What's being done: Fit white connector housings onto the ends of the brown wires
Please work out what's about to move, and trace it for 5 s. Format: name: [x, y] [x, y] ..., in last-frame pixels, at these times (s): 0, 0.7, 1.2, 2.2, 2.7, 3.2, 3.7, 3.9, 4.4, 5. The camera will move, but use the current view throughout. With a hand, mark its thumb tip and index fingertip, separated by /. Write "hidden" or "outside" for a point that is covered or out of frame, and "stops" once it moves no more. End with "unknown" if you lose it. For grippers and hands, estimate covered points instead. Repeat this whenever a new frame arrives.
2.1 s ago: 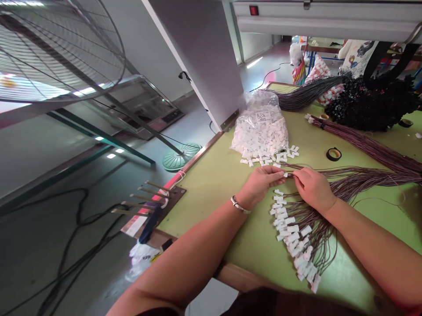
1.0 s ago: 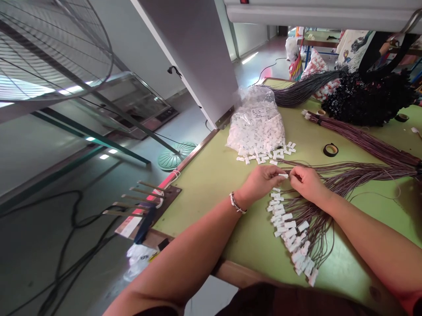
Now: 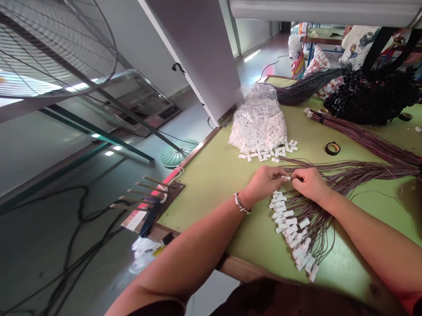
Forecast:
white connector housing: [286, 178] [275, 177] hidden hidden hidden hidden hidden hidden hidden hidden
white connector housing: hidden hidden [277, 161] [280, 173] [279, 173] [276, 169] [278, 167] [280, 169] [283, 171] [284, 171]
left hand: [288, 180]/[289, 181] [274, 178]/[272, 175] [272, 161]/[278, 161] [281, 170]/[281, 174] [282, 167]/[280, 174] [280, 163]/[281, 168] [283, 170]/[283, 166] [285, 173]/[283, 171] [287, 175]/[285, 173] [286, 174]/[287, 172]
right hand: [294, 181]/[292, 186] [283, 176]/[284, 174] [288, 168]/[287, 169] [290, 174]/[294, 177] [292, 170]/[293, 173] [295, 174]/[294, 174] [295, 175]/[294, 174] [293, 175]/[291, 175] [293, 177]/[294, 177] [294, 173]/[297, 175]

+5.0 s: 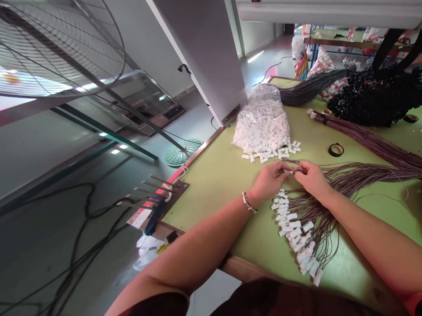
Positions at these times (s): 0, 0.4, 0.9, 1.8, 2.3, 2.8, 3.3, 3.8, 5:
white connector housing: [288, 172] [289, 172] [290, 173] [288, 171] [288, 170] [288, 172] [290, 172] [276, 164] [287, 171]
left hand: [289, 175]/[290, 173] [292, 176]/[293, 171] [292, 172]/[289, 173] [291, 177]/[291, 170] [292, 175]/[293, 168] [289, 171]/[290, 169] [292, 174]/[294, 172] [287, 166]/[283, 163] [291, 174]/[292, 170]

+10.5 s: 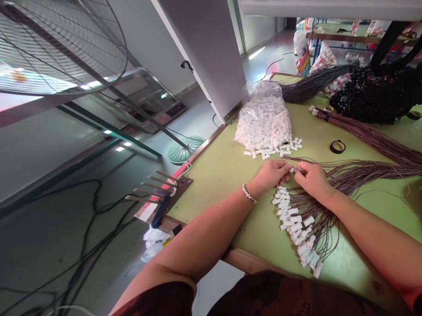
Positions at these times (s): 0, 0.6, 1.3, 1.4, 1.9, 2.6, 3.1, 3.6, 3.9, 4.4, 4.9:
white connector housing: [293, 170] [293, 170] [296, 208] [292, 201] hidden hidden hidden hidden hidden hidden hidden
white connector housing: hidden hidden hidden hidden [270, 158] [288, 167] [287, 166] [289, 170] [288, 169] [290, 171] [288, 168]
left hand: [293, 166]/[289, 176] [293, 164]/[288, 175] [297, 209]/[290, 209] [291, 190]/[285, 190] [272, 161]/[277, 159] [287, 164]/[286, 164] [291, 169]/[287, 165] [291, 173]/[291, 170] [292, 172]/[289, 168] [294, 175]/[291, 171] [294, 169]/[289, 167]
right hand: [299, 174]/[301, 178] [298, 173]/[298, 176] [303, 156]/[301, 155] [297, 163]/[297, 156] [296, 169]/[298, 172] [298, 173]/[300, 174] [299, 172]/[302, 174] [299, 174]/[301, 177] [300, 173]/[301, 176] [300, 175]/[302, 177] [299, 173]/[296, 173]

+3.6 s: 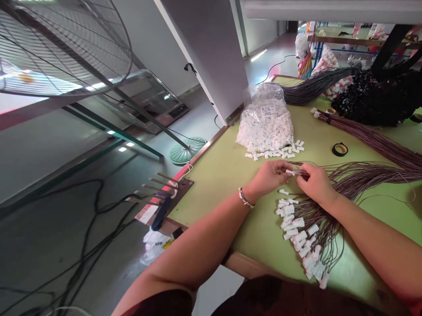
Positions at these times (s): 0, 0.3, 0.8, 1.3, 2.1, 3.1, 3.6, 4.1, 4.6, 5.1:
white connector housing: [291, 173] [290, 172] [292, 174] [290, 171] [294, 173] [295, 168] [296, 171] [299, 167] [297, 171] [301, 172]
left hand: [293, 176]/[292, 172] [294, 175]/[291, 171] [296, 178]/[293, 174] [296, 171]/[291, 170] [297, 176]/[295, 173] [298, 170]/[297, 162] [298, 172]/[294, 172] [296, 172]/[302, 174] [299, 171]/[294, 172] [298, 174]/[299, 175]

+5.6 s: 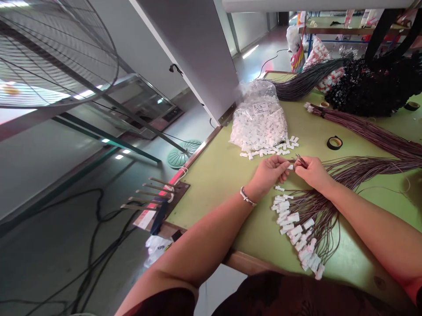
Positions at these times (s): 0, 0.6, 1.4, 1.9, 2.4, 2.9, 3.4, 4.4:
white connector housing: hidden hidden hidden [249, 156] [280, 163] [283, 167] [288, 169] [286, 194]
left hand: [293, 163]/[287, 167] [293, 165]/[286, 168] [271, 166]/[266, 171] [248, 159]/[252, 159] [282, 164]/[279, 162] [285, 167]/[283, 164] [288, 171]/[292, 169] [284, 197]/[289, 195]
right hand: [296, 169]/[298, 172] [295, 169]/[299, 173] [292, 161]/[290, 164] [291, 164]/[295, 170] [295, 167]/[298, 172] [295, 167]/[298, 173] [295, 171]/[293, 174] [295, 160]/[295, 165]

